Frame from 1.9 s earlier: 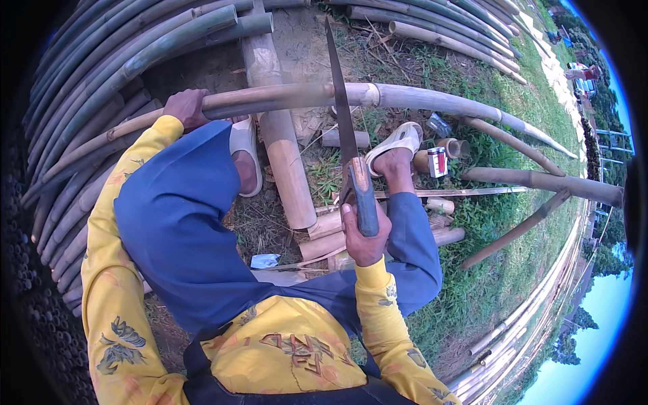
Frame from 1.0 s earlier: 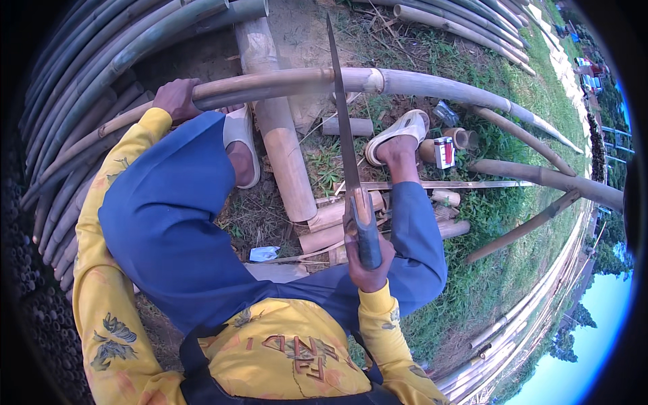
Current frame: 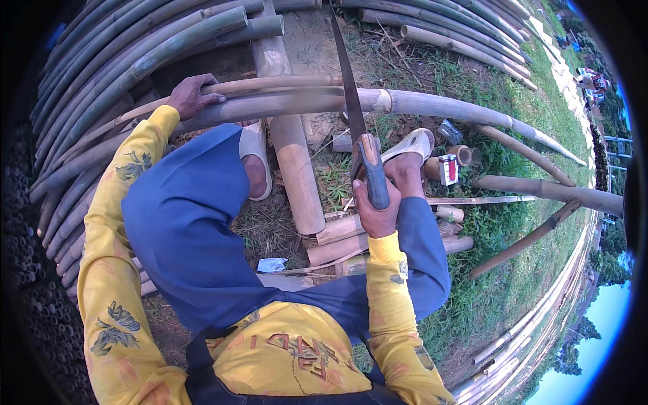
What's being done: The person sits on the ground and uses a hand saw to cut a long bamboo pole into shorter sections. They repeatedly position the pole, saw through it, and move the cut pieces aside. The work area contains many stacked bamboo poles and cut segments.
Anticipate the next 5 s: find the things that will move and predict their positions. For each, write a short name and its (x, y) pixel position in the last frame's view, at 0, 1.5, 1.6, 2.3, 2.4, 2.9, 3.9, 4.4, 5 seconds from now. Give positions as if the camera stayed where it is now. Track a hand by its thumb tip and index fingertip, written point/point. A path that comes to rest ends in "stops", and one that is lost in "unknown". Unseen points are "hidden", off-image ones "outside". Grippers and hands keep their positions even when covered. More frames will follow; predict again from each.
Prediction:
hand saw: (356, 119) (362, 115) (363, 115) (361, 181) (364, 200) (364, 215) (366, 219) (363, 208) (366, 225)
thin brown bamboo measuring stick: (177, 98) (162, 80) stops
long bamboo pole: (430, 105) (454, 117) (454, 116) (432, 103) stops
left hand: (222, 100)/(215, 86) (238, 115)/(234, 89) (239, 116)/(235, 91) (237, 108)/(234, 97) (235, 108)/(232, 97) stops
right hand: (355, 183)/(358, 179) (350, 179)/(356, 173) (351, 180)/(357, 175) (356, 257)/(362, 245) (360, 268)/(366, 256) (361, 278)/(365, 265) (363, 279)/(370, 266) (359, 276)/(365, 265) (364, 293)/(371, 280)

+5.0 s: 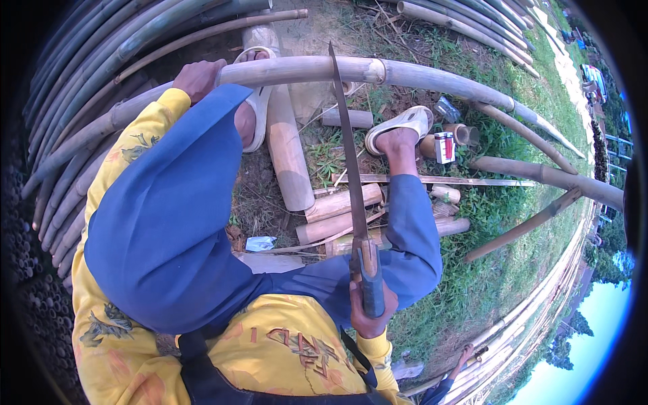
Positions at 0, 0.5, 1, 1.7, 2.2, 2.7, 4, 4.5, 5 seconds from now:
hand saw: (357, 202) (355, 203) (353, 200) (355, 102) (352, 100) (355, 191) (350, 82) (348, 100) (350, 118)
long bamboo pole: (427, 79) (429, 81) (426, 77) (439, 90) (443, 87) (430, 83) (438, 88) stops
left hand: (225, 86)/(222, 70) (226, 84)/(226, 70) (219, 84)/(217, 70) (232, 83)/(229, 71) (230, 80)/(223, 67) (230, 95)/(225, 72) (241, 92)/(238, 70) (235, 85)/(228, 69) (232, 85)/(229, 71)
right hand: (353, 275)/(361, 262) (353, 269)/(361, 254) (352, 265)/(359, 253) (355, 175)/(360, 173) (348, 161)/(353, 164) (354, 256)/(362, 236) (356, 149)/(361, 161) (350, 173)/(355, 171) (346, 183)/(353, 180)

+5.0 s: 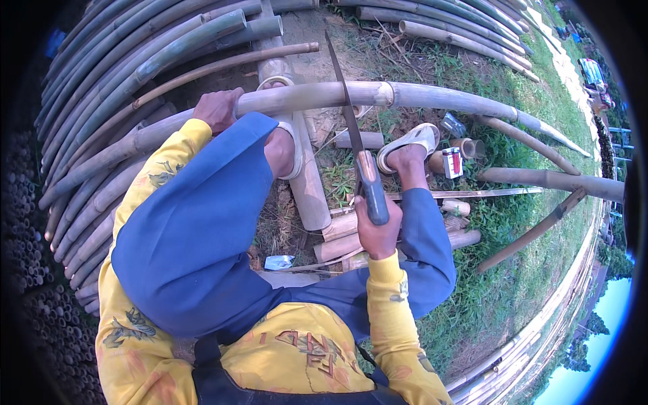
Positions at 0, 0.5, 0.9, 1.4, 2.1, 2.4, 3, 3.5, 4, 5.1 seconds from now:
hand saw: (354, 137) (356, 152) (358, 209) (416, 257) (414, 286) hidden hidden hidden hidden hidden
long bamboo pole: (435, 97) (432, 96) (433, 95) (479, 101) stops
cut bamboo section: hidden hidden hidden (176, 102) (131, 99) (147, 149) (129, 181) (120, 110) outside (152, 40)
left hand: (240, 112)/(235, 98) (240, 115)/(237, 100) (238, 116)/(232, 101) (209, 107)/(205, 84) (161, 113)/(171, 67) (209, 137)/(209, 110) (206, 158)/(205, 146) (188, 119)/(196, 91) outside (197, 26)/(174, 51)
right hand: (356, 199)/(362, 196) (362, 214)/(366, 210) (362, 267)/(367, 258) (430, 349)/(441, 342) (375, 308)/(389, 308) (422, 302)/(428, 296) (303, 176)/(309, 144) (290, 152)/(308, 114) (340, 111)/(399, 48) (376, 185)/(408, 147)

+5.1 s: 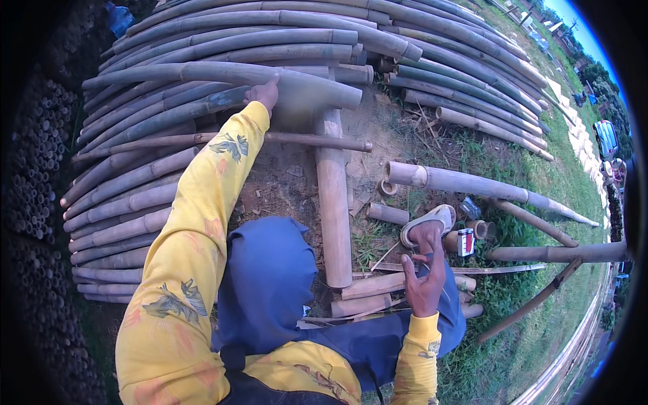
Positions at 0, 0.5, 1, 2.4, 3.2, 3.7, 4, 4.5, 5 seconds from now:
thin brown bamboo measuring stick: (208, 138) (208, 138) (208, 138) (208, 138) (208, 138) (208, 138) (208, 138) (208, 138) (255, 120)
long bamboo pole: (496, 189) (496, 189) (496, 189) (499, 188) (535, 199) (472, 166) (386, 174) (355, 150) (344, 155)
cut bamboo section: (233, 74) (204, 172) (192, 176) hidden hidden hidden hidden hidden hidden
left hand: (277, 78)/(249, 92) (222, 163)/(204, 184) (202, 169)/(210, 171) (434, 176)/(432, 158) (469, 190)/(470, 174) (220, 139)/(230, 112) (106, 171)/(109, 149) (192, 125)/(192, 114) (289, 127)/(271, 119)
right hand: (403, 255)/(434, 228) (307, 211)/(312, 171) (360, 241)/(366, 217) (470, 273)/(495, 259) (453, 286)/(486, 274) (443, 282)/(472, 264) (444, 270)/(469, 249) (427, 265)/(449, 241) (419, 267)/(434, 239)

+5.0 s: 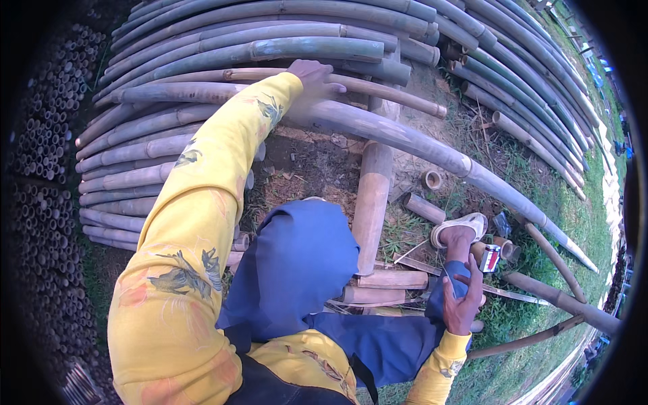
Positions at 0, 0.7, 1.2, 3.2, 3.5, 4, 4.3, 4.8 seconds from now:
thin brown bamboo measuring stick: (299, 75) (287, 102) (310, 116) (293, 105) (261, 103) (251, 91) (259, 85) (262, 108)
long bamboo pole: (410, 140) (410, 140) (410, 140) (379, 142) (364, 137) (335, 128) stops
left hand: (339, 91)/(317, 77) (301, 147)/(314, 100) (286, 136)/(272, 116) (323, 145)/(328, 122) (250, 126)/(257, 99) (261, 108)/(245, 91) (263, 100)/(248, 85) (257, 121)/(257, 96)
right hand: (447, 278)/(470, 253) (452, 205)/(455, 185) (496, 229)/(508, 198) (421, 167)/(418, 137) (346, 133)/(325, 107) (354, 120)/(333, 95) (357, 115)/(337, 90) (337, 133)/(328, 111)

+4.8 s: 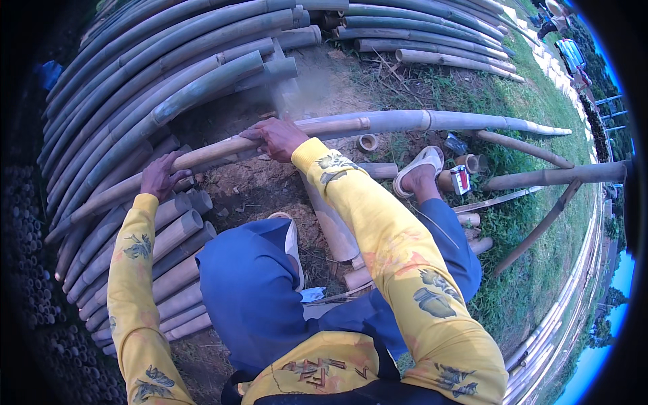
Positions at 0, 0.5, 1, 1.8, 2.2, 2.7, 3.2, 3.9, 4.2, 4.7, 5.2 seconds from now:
hand saw: hidden hidden (444, 298) (428, 290) (426, 292) (429, 294) (429, 296) (441, 306) (471, 331) (516, 233) (441, 175)
thin brown bamboo measuring stick: (192, 159) (219, 146) (245, 132) (245, 132) (240, 130) (229, 135) (240, 133) (249, 131) (244, 133) (220, 134) (231, 140)
long bamboo pole: (339, 126) (339, 126) (396, 117) (400, 116) (389, 113) (391, 114) (395, 117) (401, 120) (397, 118) (376, 107) (399, 120)
left hand: (191, 173)/(181, 151) (225, 168)/(215, 141) (220, 161)/(209, 138) (216, 156)/(205, 140) (209, 151)/(199, 133) (208, 155)/(199, 136) (217, 160)/(207, 138) (223, 158)/(212, 136) (224, 156)/(213, 134) (205, 156)/(195, 136) (226, 164)/(215, 137)
right hand: (262, 147)/(244, 133) (262, 146)/(255, 112) (447, 280)/(453, 274) (389, 293)/(393, 290) (382, 293)/(384, 286) (392, 291)/(393, 290) (385, 301)/(387, 300) (409, 315)/(413, 313) (440, 343)/(443, 345) (453, 305)/(459, 306) (420, 244)/(425, 241)

